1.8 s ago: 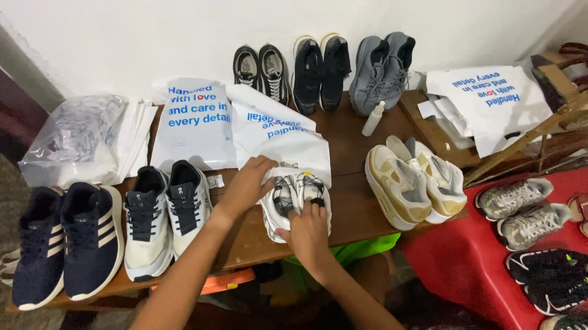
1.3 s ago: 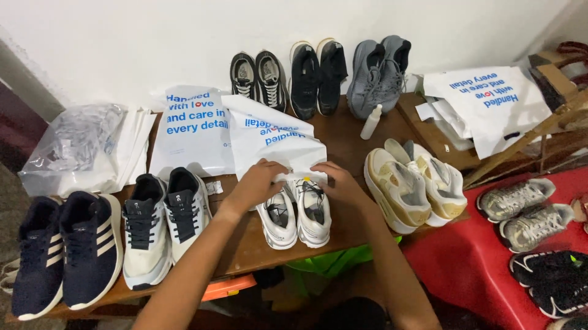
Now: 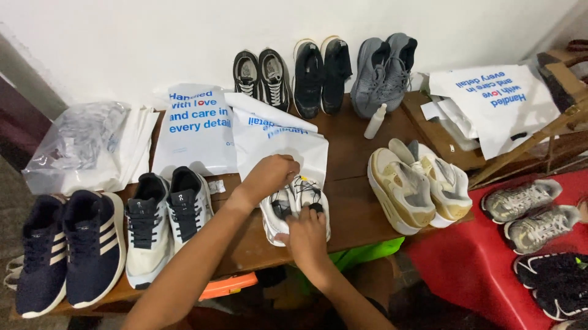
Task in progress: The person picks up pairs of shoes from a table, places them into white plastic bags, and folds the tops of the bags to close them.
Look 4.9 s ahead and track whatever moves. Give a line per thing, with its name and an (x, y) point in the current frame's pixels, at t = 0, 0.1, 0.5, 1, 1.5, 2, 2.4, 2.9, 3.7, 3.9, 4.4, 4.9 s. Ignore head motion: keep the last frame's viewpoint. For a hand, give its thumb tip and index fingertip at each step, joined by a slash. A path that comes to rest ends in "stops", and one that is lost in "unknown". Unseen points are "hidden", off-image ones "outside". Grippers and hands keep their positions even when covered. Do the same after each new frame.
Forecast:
pair of white sneakers with thin black laces: (294, 209) (294, 207) (294, 197) (292, 192) (293, 197) (291, 206) (291, 206) (289, 211) (292, 131) (293, 120) (299, 185) (314, 237)
white plastic bag with blue lettering: (280, 139) (278, 138) (279, 130) (279, 140) (279, 153) (279, 148) (283, 149) (285, 153) (291, 158) (291, 145) (295, 166) (295, 189)
left hand: (290, 174)/(289, 178) (293, 175)/(292, 179) (287, 172)/(293, 166) (253, 187)/(246, 174) (255, 212)/(248, 205) (256, 209)/(244, 193) (249, 208)/(246, 192) (251, 206)/(244, 189) (234, 133)/(235, 123) (240, 120)/(248, 113) (247, 197)/(250, 170) (254, 254)/(254, 232)
right hand: (276, 237)/(290, 224) (278, 234)/(291, 222) (277, 220)/(292, 208) (274, 214)/(291, 205) (275, 216)/(289, 205) (326, 191)/(326, 172) (331, 182)/(324, 194) (331, 193)/(328, 184) (348, 118)/(357, 129) (345, 106)/(344, 112) (355, 170)/(350, 161) (348, 234)/(347, 217)

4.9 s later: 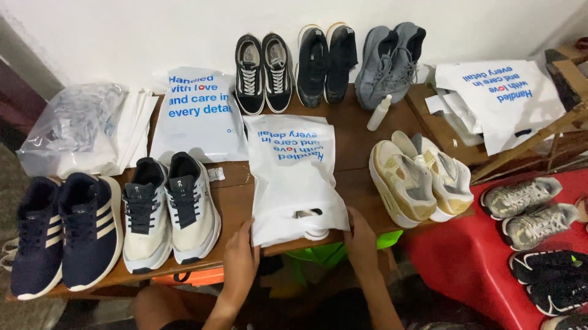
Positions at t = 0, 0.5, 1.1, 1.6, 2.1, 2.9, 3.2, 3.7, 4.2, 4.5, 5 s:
white plastic bag with blue lettering: (294, 179) (294, 180) (290, 176) (290, 178) (289, 177) (305, 120) (298, 78) (315, 144) (297, 189) (297, 166) (301, 179)
left hand: (252, 243)/(252, 221) (299, 271)/(303, 240) (289, 270)/(300, 250) (252, 232)/(257, 222) (252, 239)/(259, 232) (232, 53)/(230, 75) outside/(204, 19) (237, 148)/(240, 167) (248, 240)/(262, 229) (263, 205)/(274, 196) (249, 243)/(256, 246)
right hand: (346, 225)/(346, 208) (309, 239)/(333, 221) (315, 229)/(327, 218) (354, 225)/(343, 207) (350, 229)/(337, 219) (392, 58)/(392, 85) outside/(404, 30) (400, 131)/(386, 139) (345, 225)/(335, 215) (339, 195)/(331, 185) (374, 229)/(365, 229)

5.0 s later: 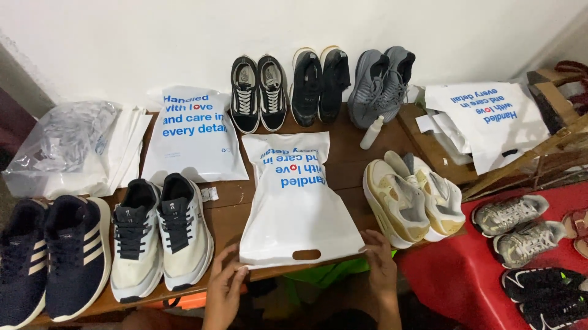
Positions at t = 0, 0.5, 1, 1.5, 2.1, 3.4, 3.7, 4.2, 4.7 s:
white plastic bag with blue lettering: (296, 200) (296, 206) (308, 211) (301, 200) (295, 218) (287, 220) (283, 216) stops
left hand: (243, 267)/(251, 269) (251, 255)/(255, 266) (342, 307)/(345, 314) (313, 174)/(314, 165) (306, 194)/(294, 173) (261, 150)/(257, 151) (264, 143)/(260, 144) (260, 142)/(256, 143) (258, 142)/(257, 144)
right hand: (370, 250)/(360, 250) (361, 243)/(370, 234) (340, 250)/(348, 240) (340, 213)/(342, 205) (329, 176)/(322, 166) (320, 149)/(322, 139) (276, 144)/(276, 131) (268, 149)/(266, 137) (259, 148)/(259, 137)

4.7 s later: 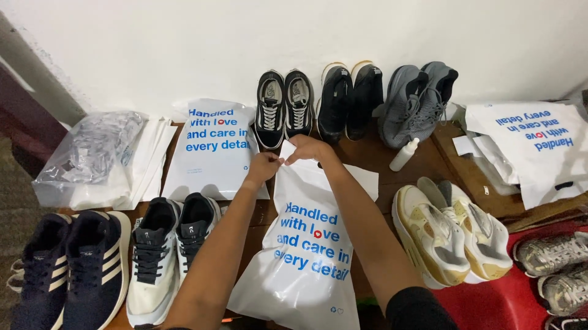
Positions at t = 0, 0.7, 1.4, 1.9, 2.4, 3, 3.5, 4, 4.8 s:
white plastic bag with blue lettering: (303, 238) (305, 236) (311, 227) (316, 230) (313, 230) (309, 236) (311, 232) (312, 232) (299, 234)
cream sneaker with black tongue: (154, 261) (154, 261) (154, 261) (154, 261) (154, 261) (154, 261) (154, 261) (157, 262) (356, 212)
cream sneaker with black tongue: (196, 227) (196, 227) (196, 227) (196, 227) (196, 227) (196, 227) (210, 258) (212, 252) (406, 215)
left hand: (283, 159)/(281, 161) (274, 157)/(273, 160) (272, 156)/(262, 158) (289, 249)/(267, 221) (294, 280)/(277, 248) (280, 281)/(270, 251) (259, 273)/(252, 245) (271, 268)/(258, 242) (252, 252)/(254, 263)
right hand: (284, 166)/(284, 153) (343, 180)/(342, 165) (359, 166)/(371, 152) (360, 166)/(363, 167) (341, 207)/(322, 215) (295, 207)/(302, 191) (172, 214)/(190, 196) (187, 215)/(197, 187) (378, 166)/(385, 138)

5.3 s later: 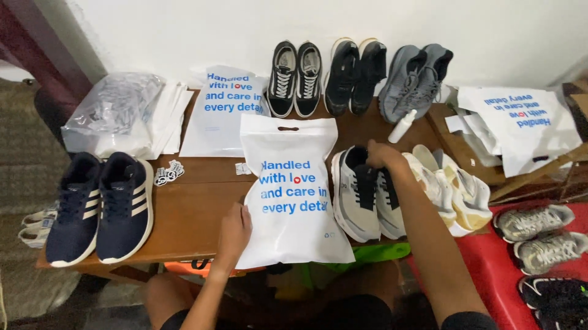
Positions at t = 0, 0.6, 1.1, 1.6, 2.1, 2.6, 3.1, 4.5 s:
white plastic bag with blue lettering: (292, 191) (292, 193) (281, 192) (234, 190) (203, 188) stops
cream sneaker with black tongue: (354, 194) (348, 199) (348, 199) (348, 199) (348, 199) (348, 198) (301, 195) (299, 193)
cream sneaker with black tongue: (389, 200) (381, 193) (381, 193) (381, 193) (381, 193) (379, 192) (331, 188) (343, 203)
small white sachet: (240, 169) (239, 163) (234, 170) (227, 179) (218, 191) (306, 194) (277, 193) (273, 191)
small white sachet: (247, 169) (245, 164) (239, 172) (232, 181) (223, 193) (308, 197) (279, 195) (314, 141)
left hand: (245, 206)/(248, 218) (244, 171)/(241, 159) (220, 183)/(225, 187) (184, 192)/(182, 185) (221, 196)/(220, 188) (309, 199)/(311, 191) (278, 195)/(283, 188) (270, 196)/(273, 184)
right hand: (369, 161)/(371, 150) (350, 166)/(367, 147) (291, 211)/(320, 185) (243, 209)/(272, 183) (235, 211)/(259, 182) (366, 194)/(391, 169) (322, 194)/(348, 169) (321, 136)/(320, 135)

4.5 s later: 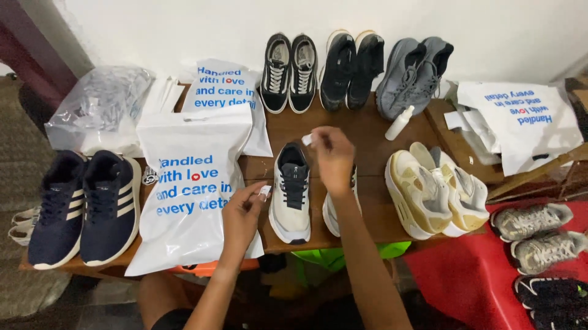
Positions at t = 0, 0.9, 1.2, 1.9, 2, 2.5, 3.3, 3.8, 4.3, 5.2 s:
cream sneaker with black tongue: (291, 192) (293, 192) (291, 190) (310, 164) (305, 168) stops
cream sneaker with black tongue: (336, 204) (341, 190) (339, 190) stops
small white spray bottle: (399, 124) (399, 124) (399, 124) (399, 124) (399, 124) (399, 123) (400, 96) (384, 137) (454, 107) (419, 120)
left hand: (262, 195)/(264, 183) (298, 216)/(282, 192) (311, 233)/(276, 192) (303, 206)/(294, 153) (304, 201)/(288, 152) (294, 207)/(269, 188) (292, 207)/(271, 189) (288, 209)/(269, 192) stops
right hand: (314, 134)/(313, 133) (349, 145)/(351, 136) (346, 193)/(357, 176) (329, 192)/(356, 193) (341, 191)/(368, 195) (392, 119)/(413, 114) (388, 100)/(398, 72) (375, 145)/(381, 111) (453, 100)/(465, 90) (421, 110)/(432, 110)

